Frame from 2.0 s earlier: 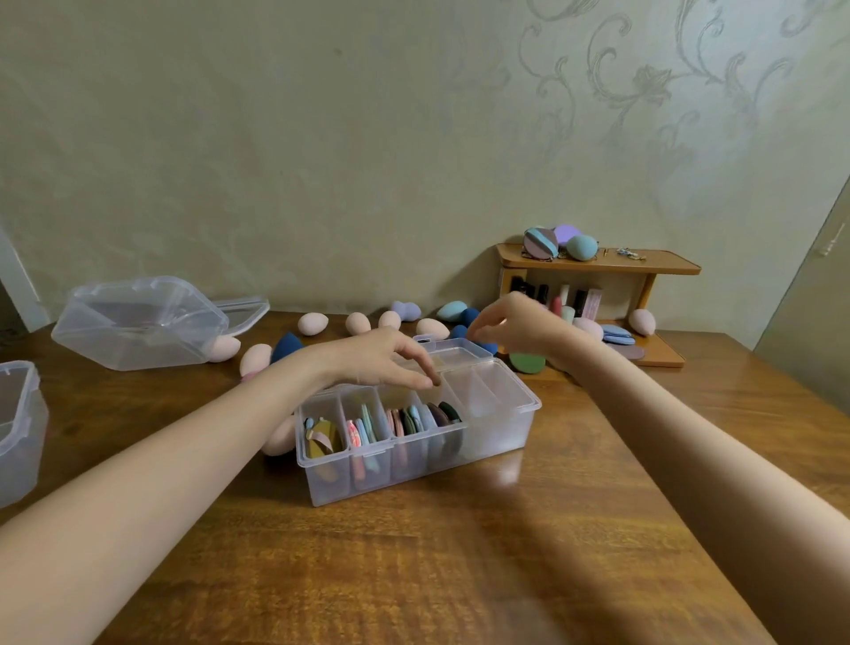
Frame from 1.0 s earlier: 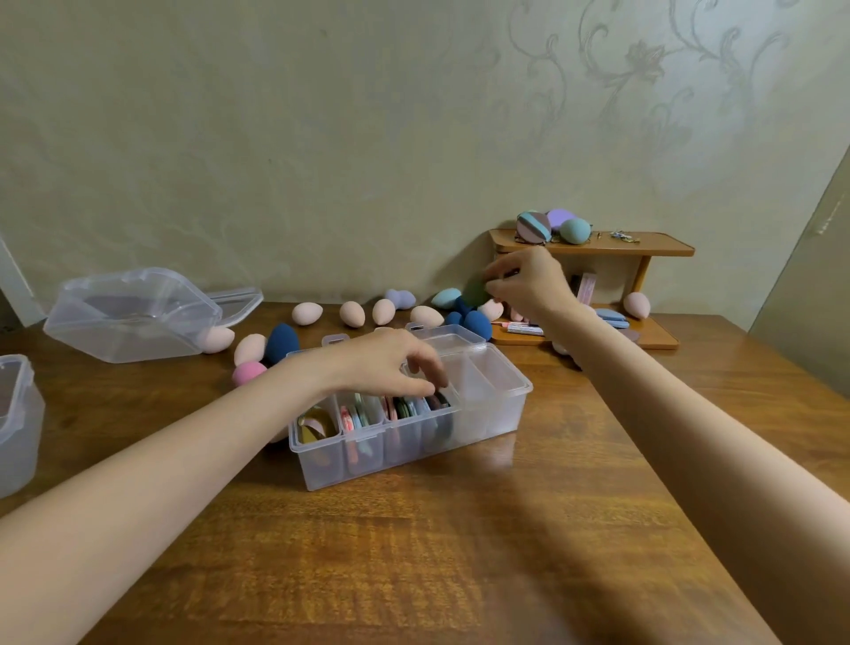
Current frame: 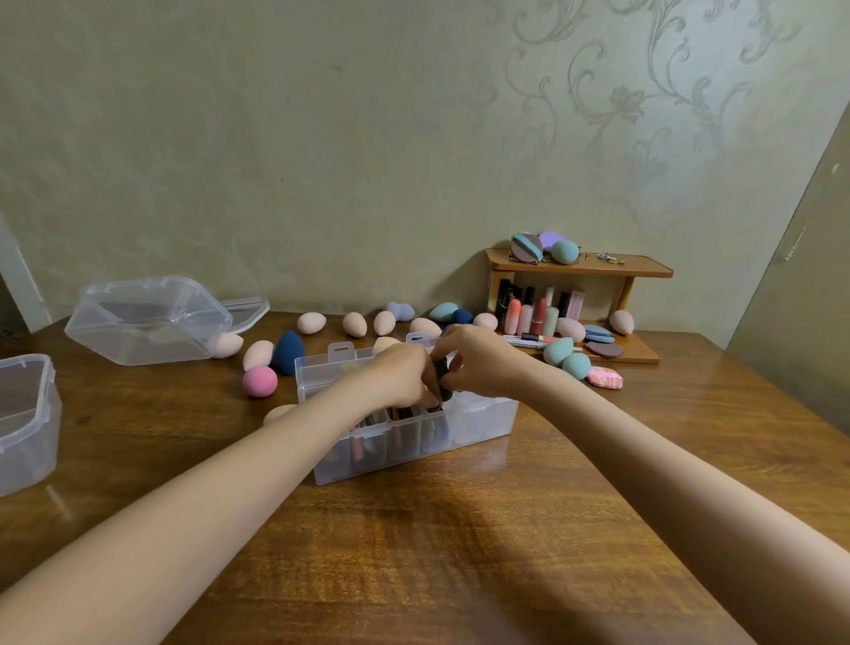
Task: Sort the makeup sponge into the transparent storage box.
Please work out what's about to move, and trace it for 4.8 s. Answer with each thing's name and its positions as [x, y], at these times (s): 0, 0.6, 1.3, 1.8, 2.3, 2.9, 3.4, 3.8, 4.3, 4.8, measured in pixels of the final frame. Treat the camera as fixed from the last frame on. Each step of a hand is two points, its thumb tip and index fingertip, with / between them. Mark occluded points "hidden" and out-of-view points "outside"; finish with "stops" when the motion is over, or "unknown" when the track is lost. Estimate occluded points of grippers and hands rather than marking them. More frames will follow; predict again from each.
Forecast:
green round powder puff: [442, 379] [439, 395] [447, 406] stops
brown powder puff with teal band: [526, 247] [526, 247] [526, 247] [530, 240] [527, 206] [494, 308] [463, 405] stops
purple powder puff: [551, 239] [551, 239] [551, 239] [551, 239] [551, 239] [551, 239] [551, 239] [546, 241] [548, 222] [477, 308]
left hand: [437, 396]/[432, 396] [426, 386]/[440, 379] [428, 355]/[430, 360] [449, 361]/[454, 357] [447, 357]/[453, 353] [444, 387]/[456, 380] [451, 380]/[451, 386] [454, 377]/[462, 387] [456, 376]/[463, 387] [456, 370]/[467, 377]
right hand: [441, 377]/[426, 369] [439, 397]/[426, 379] [463, 327]/[443, 323] [501, 261]/[503, 261] [518, 230]/[513, 228] [454, 391]/[448, 391] [556, 233]/[550, 232] [546, 243]/[540, 243] [552, 235]/[547, 230] [498, 293]/[477, 293]

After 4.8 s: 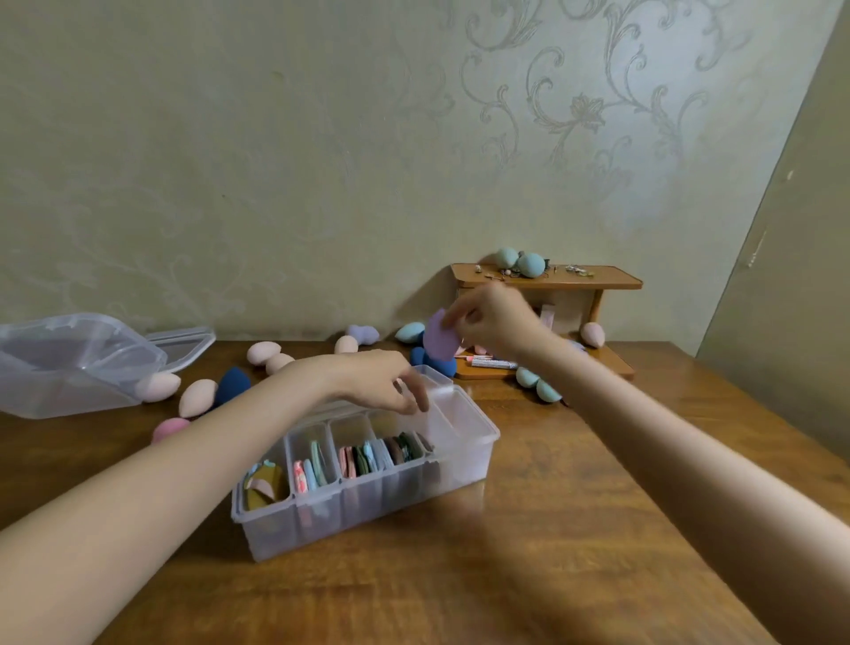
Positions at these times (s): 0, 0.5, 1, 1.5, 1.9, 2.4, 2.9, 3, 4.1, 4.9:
purple powder puff: [441, 335] [440, 384] [439, 442] stops
pink and white patterned powder puff: [580, 397] [580, 397] [555, 370] [525, 337] [433, 412] [452, 435] stops
mauve round powder puff: [577, 365] [577, 365] [577, 365] [577, 365] [577, 365] [577, 365] [577, 365] [574, 365] [471, 422] hidden
left hand: [420, 407]/[433, 413] [421, 440]/[431, 414] [432, 438]/[441, 431] [432, 439]/[440, 432] [430, 443]/[431, 424] [445, 392]/[447, 396] [466, 412]/[467, 411] [466, 413]/[467, 410] [455, 437]/[446, 426] [457, 411]/[467, 407]
right hand: [462, 317]/[440, 318] [425, 422]/[426, 414] [575, 390]/[570, 390] [515, 338]/[514, 324] [434, 408]/[439, 408] [445, 395]/[438, 400] [567, 359]/[581, 359] [570, 361]/[583, 367] [463, 412]/[461, 395] [478, 398]/[464, 405]

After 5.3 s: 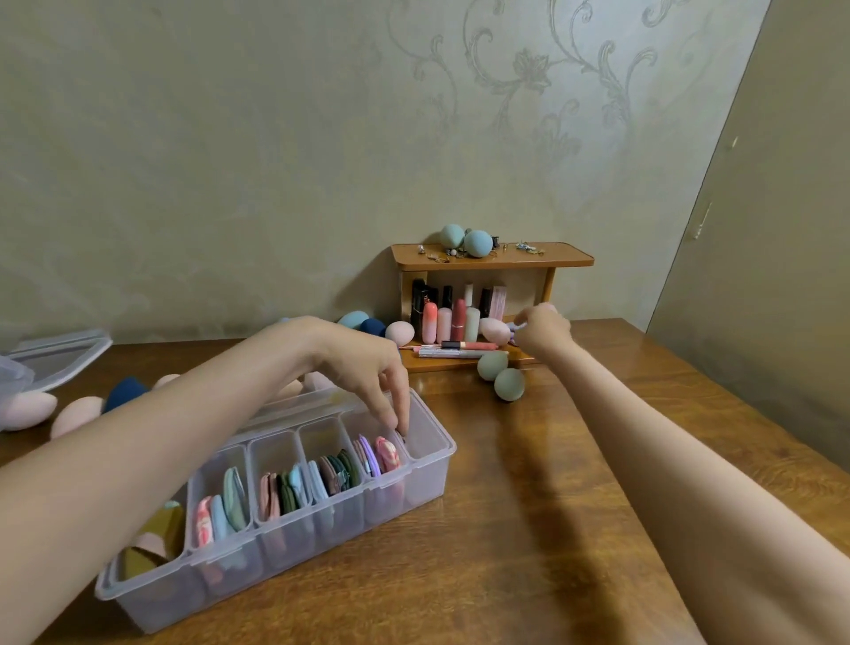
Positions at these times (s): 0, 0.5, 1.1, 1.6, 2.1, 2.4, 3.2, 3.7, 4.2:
blue powder puff: [518, 327] [518, 329] [417, 430] [392, 453] stops
blue powder puff: [524, 341] [524, 341] [524, 341] [521, 339] [518, 337] [500, 297] [432, 381] [378, 447] [378, 447]
clear divided storage box with yellow handle: [286, 503] [286, 503] [286, 503] [286, 503] [286, 503] [286, 503] [286, 503] [286, 503] [246, 513]
left hand: [399, 426]/[408, 433] [398, 422]/[405, 431] [405, 435]/[393, 427] [401, 428]/[419, 423] [403, 424]/[428, 425] [402, 423]/[432, 420] [385, 433]/[409, 429] [291, 430]/[315, 407] [146, 460]/[149, 430]
right hand: [520, 328]/[518, 321] [523, 332]/[530, 324] [414, 386]/[403, 377] [455, 335]/[445, 340] [527, 360]/[514, 344] [507, 288]/[501, 294] [419, 414]/[421, 419] [371, 407]/[360, 392] [360, 391]/[354, 373]

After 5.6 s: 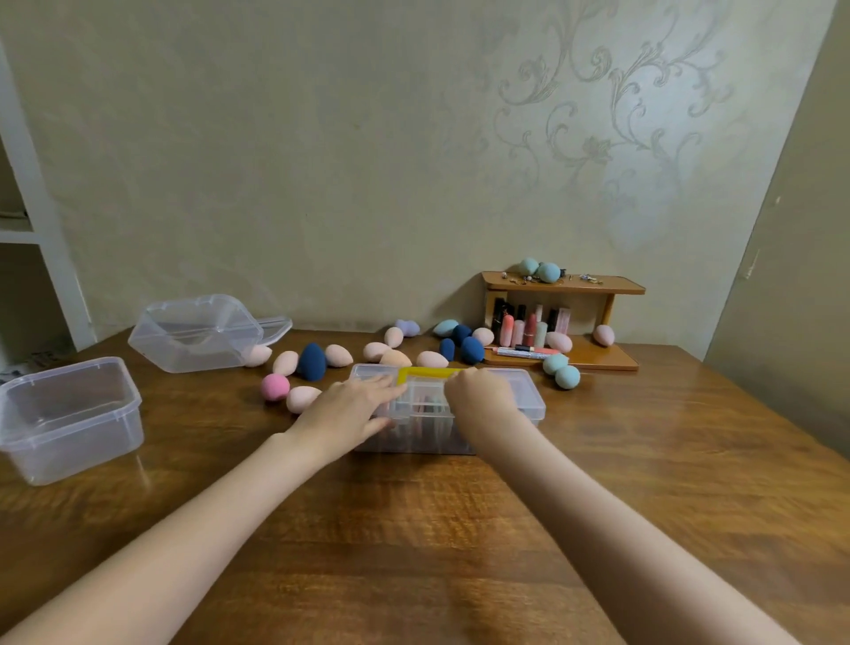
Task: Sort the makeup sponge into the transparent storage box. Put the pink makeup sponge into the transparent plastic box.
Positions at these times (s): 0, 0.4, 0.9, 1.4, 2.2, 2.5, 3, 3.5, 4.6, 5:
clear divided storage box with yellow handle: [441, 412] [537, 411] [658, 399] [506, 381] stops
clear plastic box with hinged lid: [70, 420] [70, 420] [70, 420] [70, 420] [231, 419] [260, 415] [255, 420] [257, 427] [219, 431] [219, 431]
hot pink makeup sponge: [275, 387] [275, 387] [275, 387] [275, 387] [275, 387] [275, 387] [275, 387] [305, 360] [195, 431] [202, 432]
pale pink makeup sponge: [303, 399] [303, 399] [303, 399] [303, 399] [303, 399] [303, 399] [303, 399] [303, 399] [303, 399] [321, 352]
left hand: [399, 415]/[415, 369] [485, 411]/[504, 375] [589, 407]/[608, 369] [322, 371]/[337, 342] [260, 414]/[220, 460] [257, 397]/[237, 430] [232, 406]/[213, 372] [220, 411]/[221, 377] [203, 422]/[208, 387] [210, 422]/[213, 387]
right hand: [469, 411]/[463, 393] [552, 416]/[544, 391] [668, 409]/[663, 397] [374, 380]/[359, 362] [332, 376]/[318, 373] [359, 376]/[367, 359] [351, 366]/[367, 365] [311, 358]/[329, 355] [328, 352]/[319, 353] [332, 350]/[336, 349]

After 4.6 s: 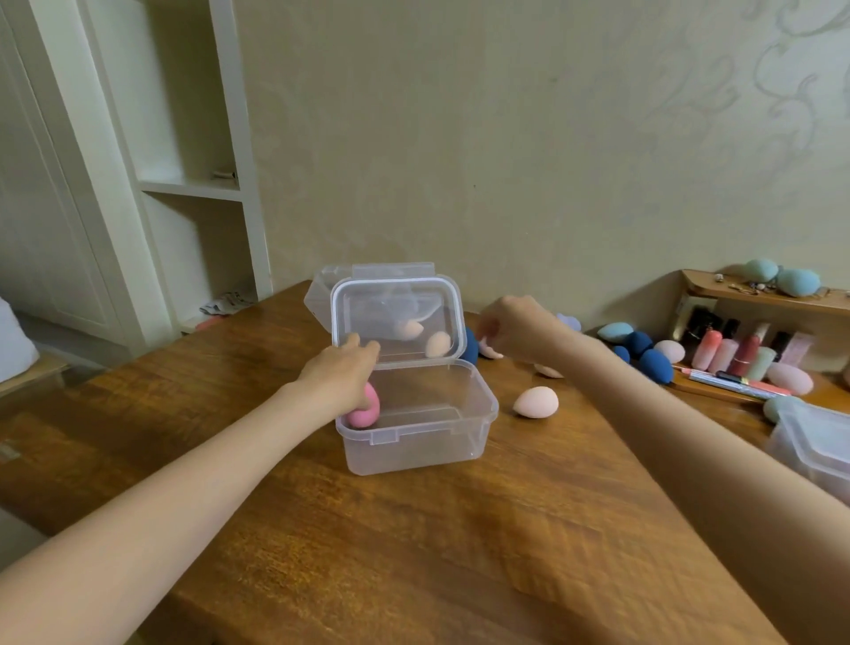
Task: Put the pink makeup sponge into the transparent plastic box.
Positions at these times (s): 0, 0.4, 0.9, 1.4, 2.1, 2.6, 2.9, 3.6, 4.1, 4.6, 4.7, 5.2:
hot pink makeup sponge: [363, 407] [368, 409] [347, 415] [324, 410] stops
pale pink makeup sponge: [537, 403] [516, 356] [376, 402] [343, 384] [341, 387] [343, 383] [342, 379] [445, 372] stops
pale peach-pink makeup sponge: [438, 346] [438, 346] [438, 346] [438, 346] [385, 379] [381, 388] [375, 386] [379, 385] [378, 386] [380, 386] [386, 387] [448, 391]
pale pink makeup sponge: [409, 330] [409, 330] [409, 330] hidden hidden hidden hidden hidden hidden [436, 315] [425, 296] [474, 377]
left hand: [366, 396]/[373, 361] [372, 397]/[377, 362] [368, 390]/[363, 356] [353, 386]/[346, 342] [354, 384]/[349, 342] [360, 378]/[352, 344] [373, 381]/[363, 351] [391, 372]/[369, 345] [392, 373]/[368, 348] [395, 374]/[374, 349] [400, 377]/[379, 352] [459, 378]/[447, 350]
right hand: [497, 346]/[484, 344] [502, 345]/[503, 343] [374, 405]/[386, 403] [459, 330]/[438, 322] [382, 373]/[389, 368] [379, 375]/[389, 386] [382, 381]/[384, 396] [428, 340]/[408, 327] [421, 343]/[402, 327] [438, 303]/[443, 302] [432, 290]/[444, 285] [476, 364]/[464, 359]

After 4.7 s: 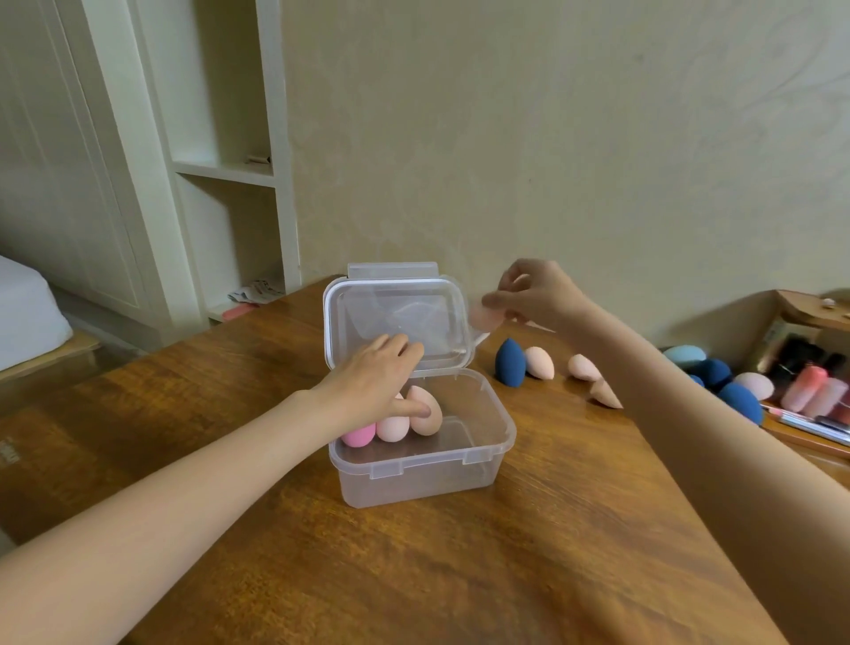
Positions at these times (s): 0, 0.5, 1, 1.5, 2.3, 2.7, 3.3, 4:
pale peach-pink makeup sponge: [424, 411] [496, 420] [513, 419] [514, 419] hidden hidden [528, 425] [528, 425]
pale pink makeup sponge: [486, 314] [547, 425] [590, 423] stops
peach makeup sponge: [606, 394] [606, 394] [619, 394] [624, 326] [495, 460] [471, 463] [467, 462] [495, 459]
pale pink makeup sponge: [583, 367] [583, 367] [583, 367] [583, 367] [583, 367] [583, 367] [574, 395] [558, 442]
left hand: [440, 400]/[418, 369] [509, 406]/[495, 370] [529, 407]/[509, 373] [532, 409]/[514, 372] [481, 411]/[497, 382] [488, 427]/[501, 379] [477, 440]/[507, 391] [511, 439]/[535, 393]
right hand: [483, 300]/[498, 295] [530, 391]/[515, 383] [615, 372]/[614, 365] [616, 319]/[611, 316] [496, 453]/[478, 432] [468, 457]/[460, 425] [568, 366]/[555, 354] [568, 451]/[546, 427]

